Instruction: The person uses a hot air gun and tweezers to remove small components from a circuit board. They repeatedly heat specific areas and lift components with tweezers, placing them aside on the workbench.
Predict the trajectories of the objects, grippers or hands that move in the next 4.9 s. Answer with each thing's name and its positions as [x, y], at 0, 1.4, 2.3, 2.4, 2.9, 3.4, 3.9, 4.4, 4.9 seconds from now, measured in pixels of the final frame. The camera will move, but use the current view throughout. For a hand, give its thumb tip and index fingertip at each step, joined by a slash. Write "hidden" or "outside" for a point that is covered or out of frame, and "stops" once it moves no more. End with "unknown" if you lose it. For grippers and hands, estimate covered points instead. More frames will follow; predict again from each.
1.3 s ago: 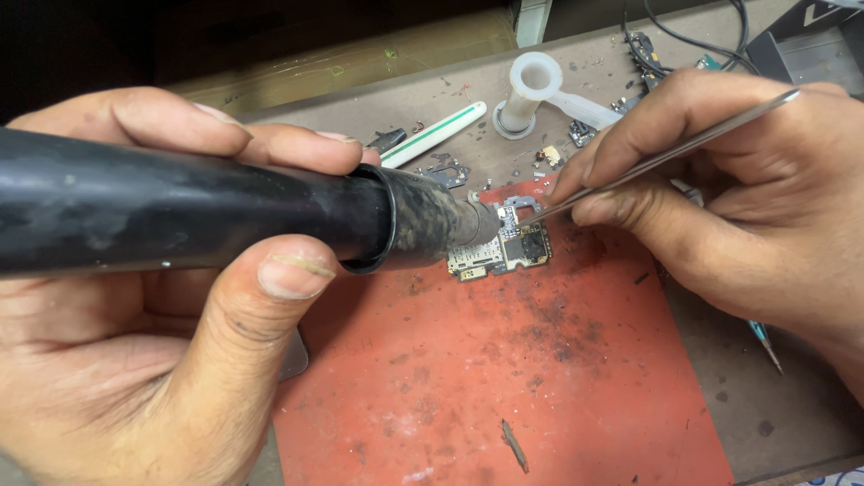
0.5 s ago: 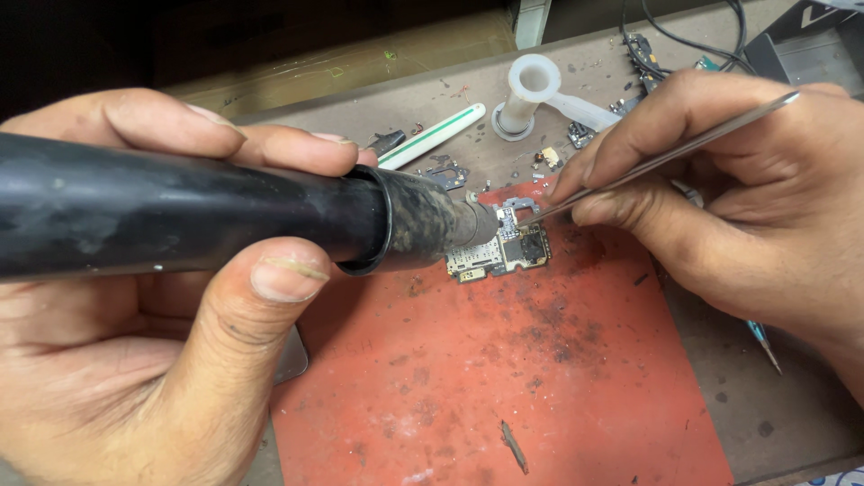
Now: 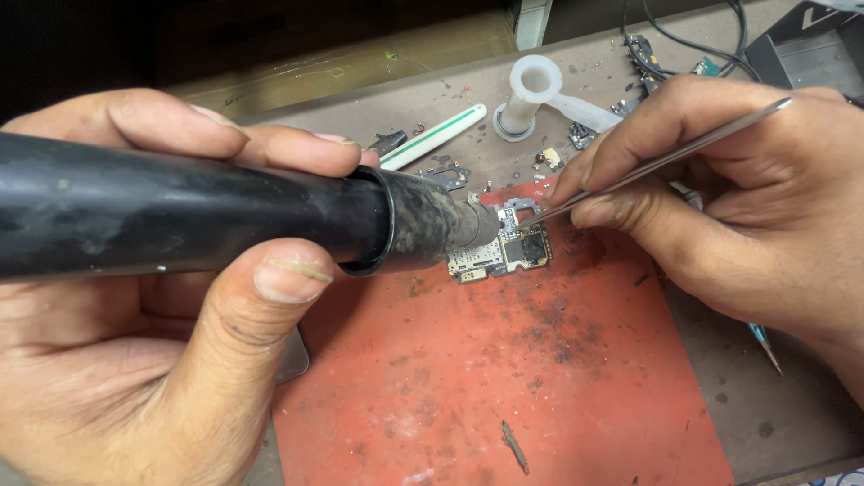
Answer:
metal tweezers: [655, 163] [657, 136] [667, 129] [672, 128] [656, 132] [698, 105] [685, 111] [686, 113] [677, 137]
left hand: [320, 244]/[203, 161] [316, 247]/[206, 165] [323, 247]/[211, 162] [326, 247]/[210, 158] [324, 242]/[205, 158] [323, 238]/[210, 156] [317, 234]/[200, 149] [345, 240]/[234, 160] [343, 241]/[232, 163]
right hand: [592, 194]/[593, 193] [601, 164]/[617, 143] [594, 149]/[621, 145] [597, 148]/[623, 145] [595, 161]/[607, 149] [622, 123]/[650, 111] [624, 132]/[663, 86] [631, 141]/[679, 107] [610, 164]/[658, 140]

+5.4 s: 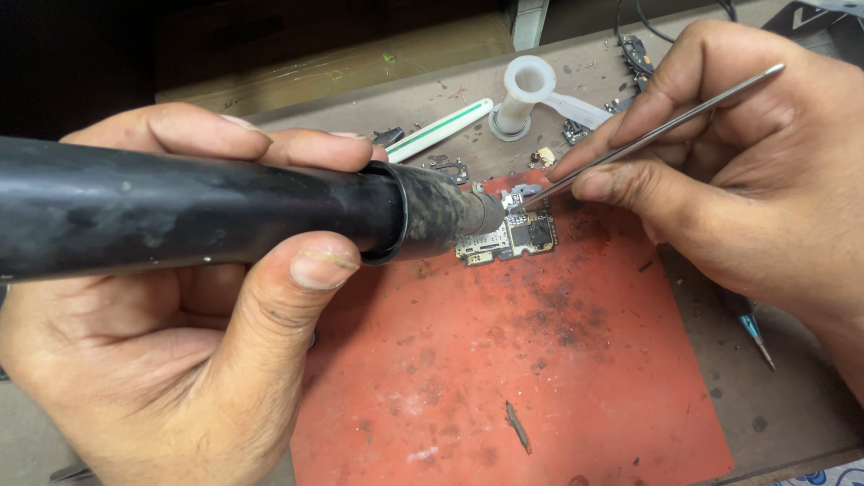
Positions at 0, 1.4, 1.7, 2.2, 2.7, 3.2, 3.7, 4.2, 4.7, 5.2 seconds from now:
metal tweezers: [653, 135] [652, 138] [653, 139] [653, 138] [668, 119] [702, 101] [691, 105] [690, 106] [681, 101] [656, 131]
small dark chip: [561, 208] [561, 208] [561, 208] [561, 208] [561, 208] [561, 208] [561, 208] [561, 208] [532, 194] [517, 213]
left hand: [347, 232]/[247, 165] [338, 224]/[227, 158] [340, 223]/[227, 155] [342, 218]/[223, 159] [343, 231]/[232, 166] [314, 231]/[215, 159] [322, 214]/[225, 156] [322, 214]/[225, 156] [312, 222]/[212, 156] [329, 227]/[236, 169]
right hand: [592, 165]/[633, 139] [603, 163]/[636, 138] [599, 166]/[632, 139] [600, 165]/[637, 139] [620, 151]/[667, 128] [679, 134]/[698, 80] [656, 133]/[676, 94] [656, 135]/[675, 108] [631, 132]/[674, 80] [601, 164]/[646, 121]

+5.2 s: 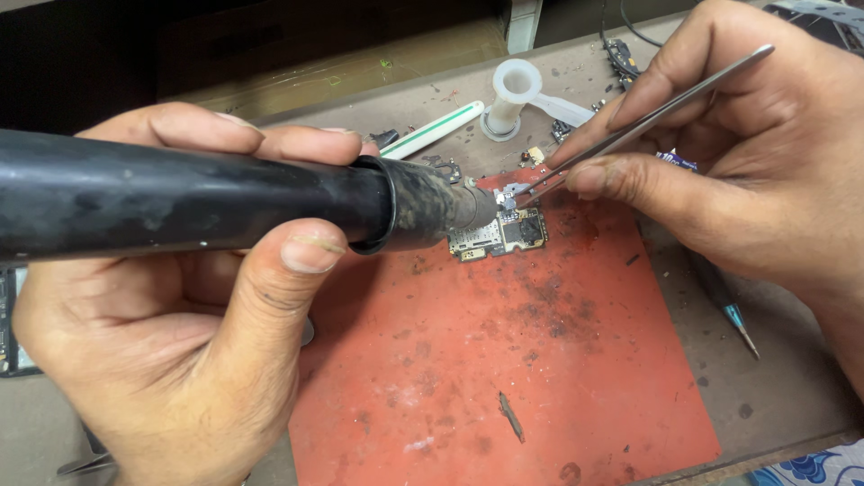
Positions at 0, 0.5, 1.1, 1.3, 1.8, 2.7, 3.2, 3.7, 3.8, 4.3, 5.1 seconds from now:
metal tweezers: [644, 124] [643, 137] [639, 141] [639, 141] [638, 141] [642, 145] [642, 147] [633, 156] [634, 157] [640, 154] [627, 140]
left hand: [328, 211]/[242, 155] [316, 197]/[238, 152] [313, 193]/[232, 148] [313, 193]/[225, 148] [310, 202]/[223, 147] [317, 212]/[224, 150] stops
right hand: [592, 157]/[633, 114] [593, 169]/[629, 129] [588, 169]/[625, 136] [587, 170]/[623, 133] [586, 172]/[623, 136] [587, 176]/[622, 145] [585, 179]/[627, 148] [569, 190]/[620, 157] [573, 189]/[622, 157] [572, 188]/[627, 154] [582, 178]/[616, 125]

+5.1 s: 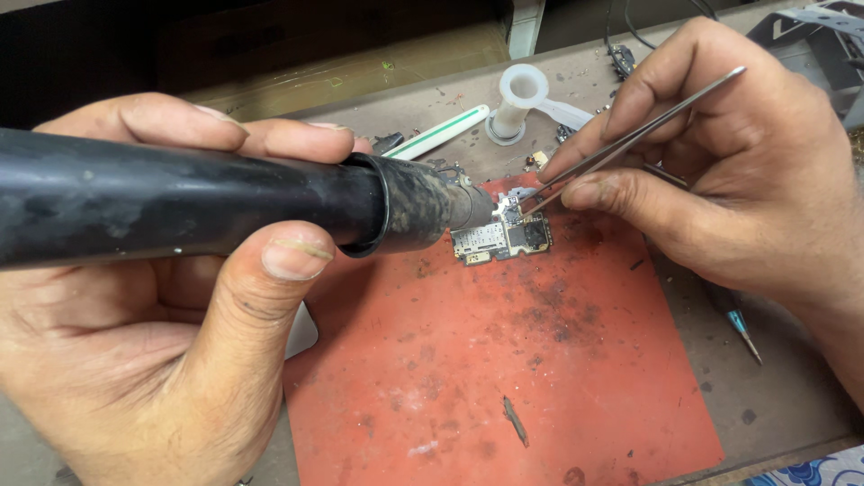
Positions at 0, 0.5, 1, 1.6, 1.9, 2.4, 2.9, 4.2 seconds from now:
black hot air gun: [247, 201] [246, 203] [275, 205] [297, 225] [300, 224] [307, 221] stops
metal tweezers: [632, 140] [633, 137] [651, 85] [634, 107] stops
small dark chip: [512, 213] [511, 214] [544, 177] [559, 177] stops
left hand: [310, 222]/[211, 148] [314, 223]/[209, 150] [298, 243]/[202, 164] [288, 212]/[200, 146] [287, 207]/[204, 146] [290, 207]/[201, 146] [293, 214]/[207, 149] [306, 250]/[196, 181]
right hand: [585, 178]/[621, 125] [590, 173]/[622, 119] [644, 80]/[680, 25] [642, 91]/[637, 81] [645, 93]/[630, 94] [643, 96]/[628, 100] [643, 94]/[627, 96] [640, 95]/[636, 88]

